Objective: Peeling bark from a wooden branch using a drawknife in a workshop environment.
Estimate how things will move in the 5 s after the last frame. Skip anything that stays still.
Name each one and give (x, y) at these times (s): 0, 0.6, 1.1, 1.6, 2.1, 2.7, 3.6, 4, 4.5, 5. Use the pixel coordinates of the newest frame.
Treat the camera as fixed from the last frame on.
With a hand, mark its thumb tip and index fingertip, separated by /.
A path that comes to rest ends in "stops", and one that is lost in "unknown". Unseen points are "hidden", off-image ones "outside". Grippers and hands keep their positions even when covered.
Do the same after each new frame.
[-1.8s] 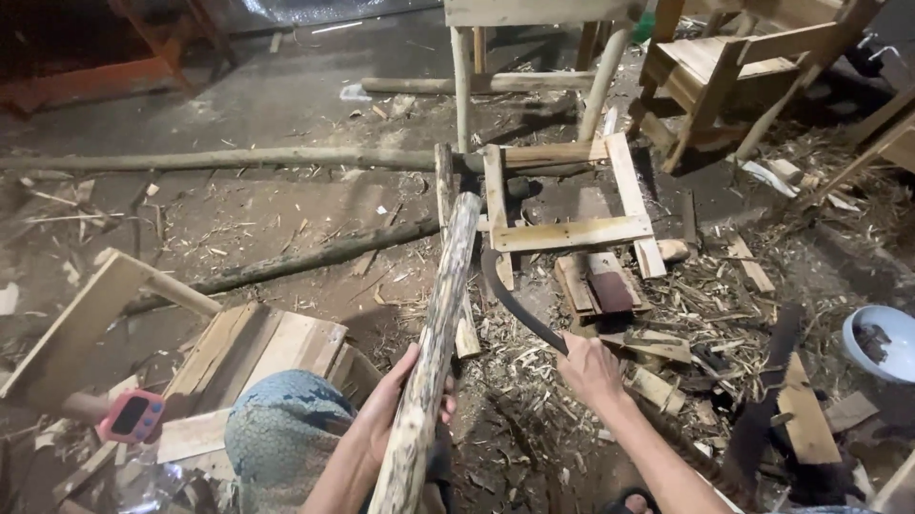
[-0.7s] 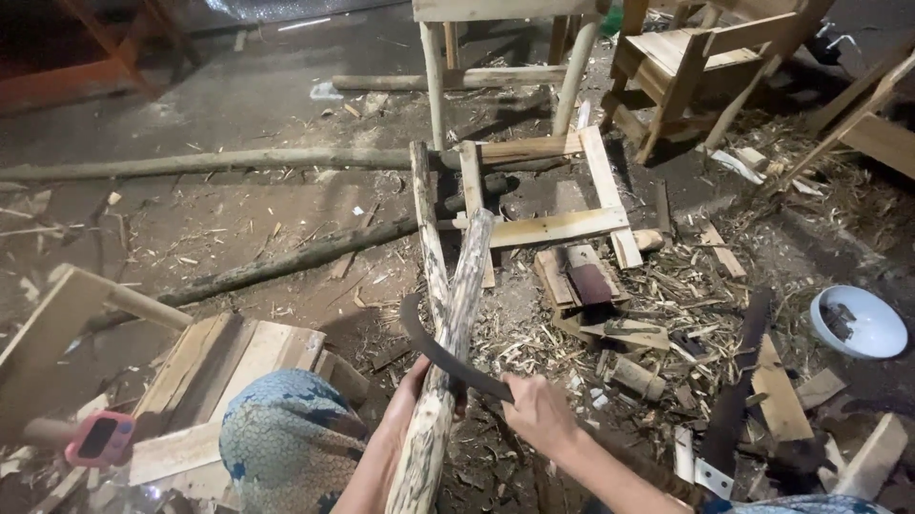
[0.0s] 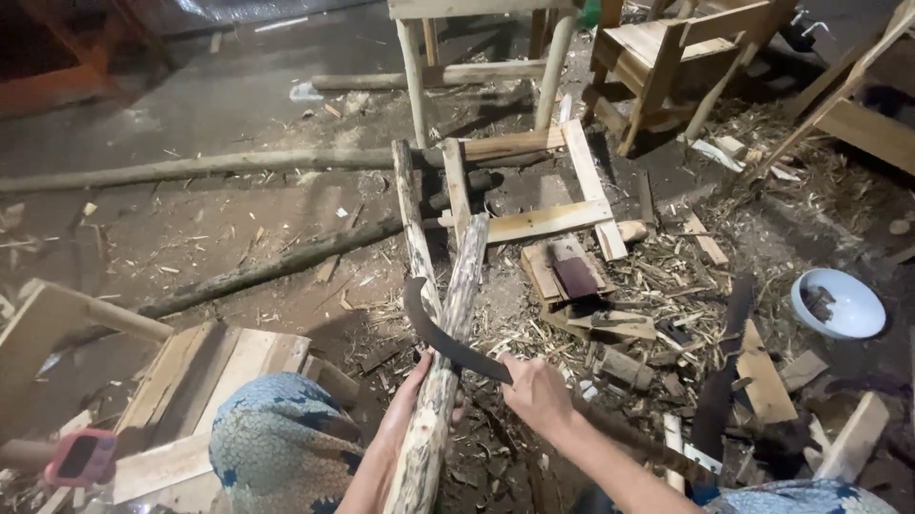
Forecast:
partly peeled wooden branch: (443, 371) (458, 363) (449, 366) (451, 372) (455, 370) (439, 373) (444, 367) (443, 371) (428, 363) (438, 335)
curved dark sickle blade with long handle: (496, 371) (521, 337) (500, 365) (509, 353) (511, 347) (556, 305) (495, 394) (497, 376) (503, 328) (541, 353)
left hand: (427, 356)/(458, 373) (432, 374)/(459, 365) (423, 373)/(458, 387) (428, 379)/(464, 385) (429, 388)/(467, 398) (408, 382)/(450, 369) (426, 364)/(447, 361) (428, 364)/(457, 365) (419, 362)/(437, 345) (445, 378)/(426, 339)
right hand: (512, 378)/(508, 379) (530, 345)/(529, 350) (514, 370)/(505, 361) (527, 362)/(522, 359) (531, 349)/(522, 339) (560, 316)/(558, 309) (512, 383)/(504, 381) (520, 380)/(512, 353) (525, 336)/(524, 344) (536, 358)/(543, 358)

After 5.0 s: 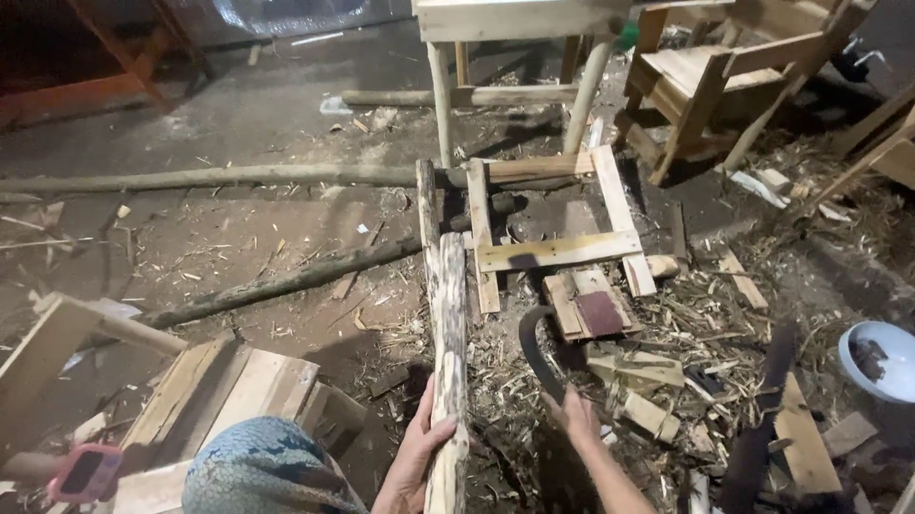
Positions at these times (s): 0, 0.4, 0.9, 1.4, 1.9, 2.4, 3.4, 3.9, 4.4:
partly peeled wooden branch: (450, 377) (463, 359) (483, 377) (458, 435) (378, 442) (377, 413) (401, 399) (399, 397) (379, 393)
curved dark sickle blade with long handle: (558, 391) (566, 413) stops
maroon sandpaper piece: (599, 313) (599, 313) (601, 305) (567, 335) (441, 373) (441, 364) (478, 345) (435, 350) (469, 339)
left hand: (456, 428)/(437, 378) (472, 421)/(448, 371) (476, 430)/(471, 394) (431, 449)/(459, 437) (301, 473)/(319, 418) (262, 418)/(285, 407) (300, 414)/(312, 402) (292, 409)/(302, 396) (244, 381)/(253, 386)
right hand: (552, 397)/(559, 397) (596, 329)/(614, 313) (595, 325)/(624, 316) (571, 343)/(564, 321) (444, 405)/(435, 371) (444, 392)/(429, 367) (479, 380)/(457, 345) (464, 384)/(437, 345) (465, 373)/(453, 333)

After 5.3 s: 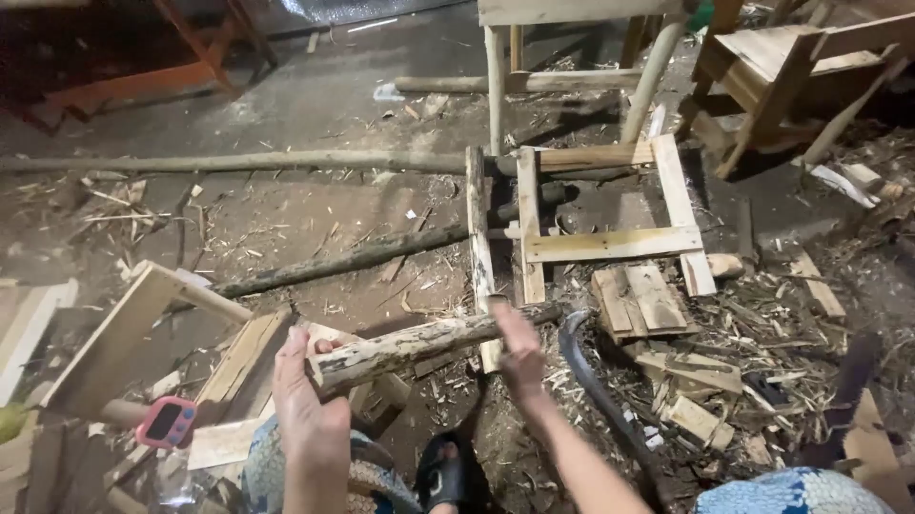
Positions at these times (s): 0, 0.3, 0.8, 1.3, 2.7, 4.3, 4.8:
partly peeled wooden branch: (423, 343) (437, 341) (436, 350) (431, 349) (428, 341) (409, 362) (429, 359)
maroon sandpaper piece: (499, 307) (528, 306) (489, 308) (484, 314) (483, 313) (467, 321) (484, 319)
left hand: (292, 333)/(298, 343) (338, 342)/(348, 324) (320, 337)/(339, 354) (318, 341)/(331, 356) (303, 340)/(326, 346) unknown
right hand: (499, 337)/(492, 307) (532, 348)/(528, 307) (489, 355)/(477, 311) (494, 346)/(484, 314) (490, 333)/(474, 313) (436, 387)/(464, 336) (460, 375)/(479, 333)

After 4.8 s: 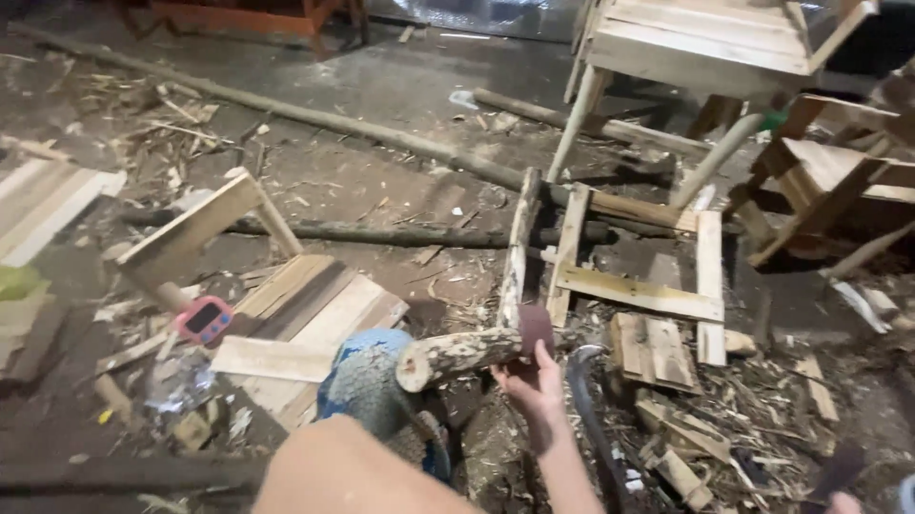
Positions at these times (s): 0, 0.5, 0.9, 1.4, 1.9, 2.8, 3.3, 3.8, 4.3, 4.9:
partly peeled wooden branch: (475, 351) (475, 348) (485, 355) (496, 351) (479, 335) (478, 344) (474, 342) stops
maroon sandpaper piece: (535, 327) (537, 328) (542, 331) (507, 335) (569, 353) (494, 353) (540, 357) (499, 347) (522, 350) (535, 352)
right hand: (508, 371)/(521, 340) (546, 340)/(527, 344) (517, 383)/(537, 345) (516, 352)/(507, 333) (561, 362)/(562, 368) (510, 360)/(497, 343) (543, 375)/(523, 345) (522, 372)/(505, 340) (527, 379)/(509, 339) (539, 373)/(532, 344)

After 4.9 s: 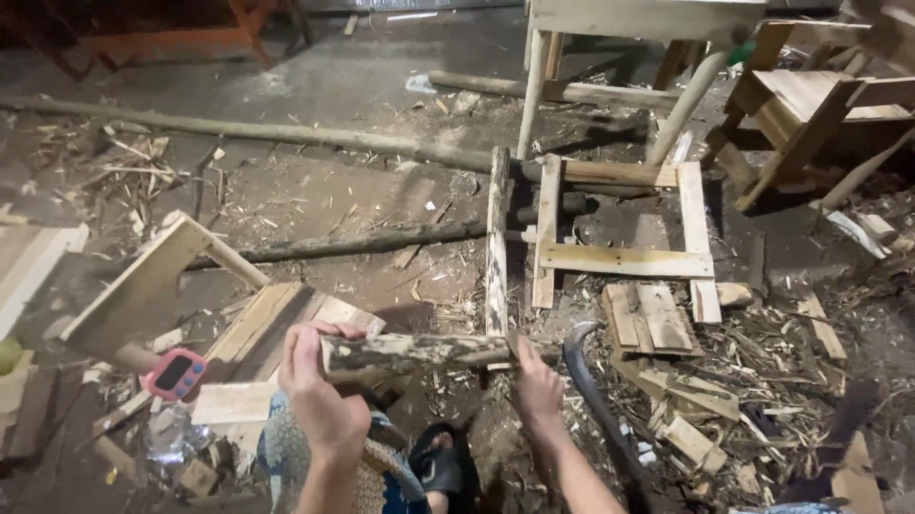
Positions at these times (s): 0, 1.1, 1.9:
left hand: (318, 336)/(333, 339) (316, 338)/(332, 340) (260, 345)/(329, 339)

